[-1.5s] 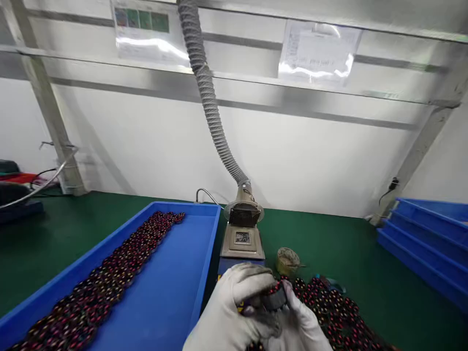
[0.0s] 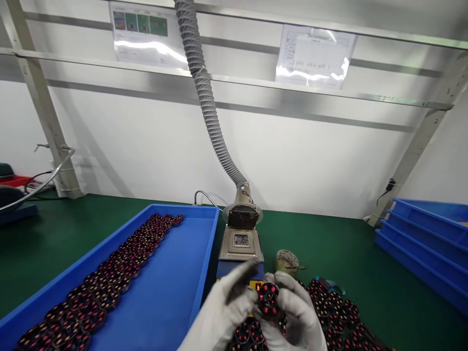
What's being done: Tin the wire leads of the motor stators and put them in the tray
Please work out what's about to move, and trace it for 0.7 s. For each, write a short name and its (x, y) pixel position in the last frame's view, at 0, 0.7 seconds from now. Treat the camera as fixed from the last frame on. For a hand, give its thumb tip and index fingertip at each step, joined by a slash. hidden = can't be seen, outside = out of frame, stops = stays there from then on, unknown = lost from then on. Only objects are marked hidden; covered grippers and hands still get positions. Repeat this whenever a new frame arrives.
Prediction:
left hand: (259, 288)/(257, 261) (246, 281)/(238, 276)
right hand: (266, 309)/(277, 294) (270, 315)/(283, 312)

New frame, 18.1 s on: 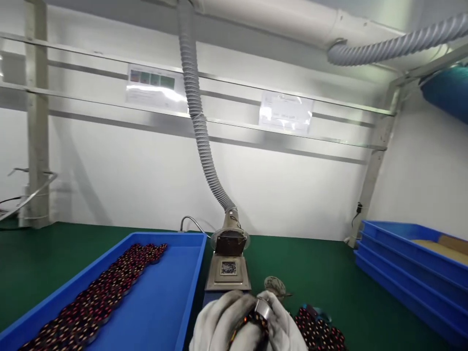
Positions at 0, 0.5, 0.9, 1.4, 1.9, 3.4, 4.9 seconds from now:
black motor stator with copper and red windings: hidden (252, 316) (254, 323) (253, 316) (243, 313) (239, 318) (249, 322)

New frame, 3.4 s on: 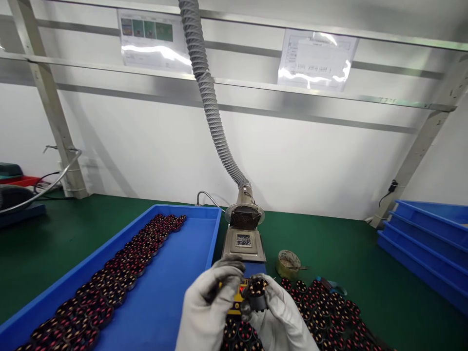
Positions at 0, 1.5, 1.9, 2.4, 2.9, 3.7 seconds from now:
black motor stator with copper and red windings: (256, 293) (267, 300) (268, 300) (260, 303) (263, 302) (253, 304)
left hand: (239, 278)/(243, 276) (251, 293)/(251, 289) (255, 295)/(261, 292) (251, 280)/(257, 274) (244, 281)/(237, 273) (246, 276)/(242, 265)
right hand: (265, 292)/(257, 278) (273, 299)/(258, 281) (281, 298)/(262, 278) (265, 310)/(262, 302) (268, 313)/(276, 306) (259, 317)/(267, 309)

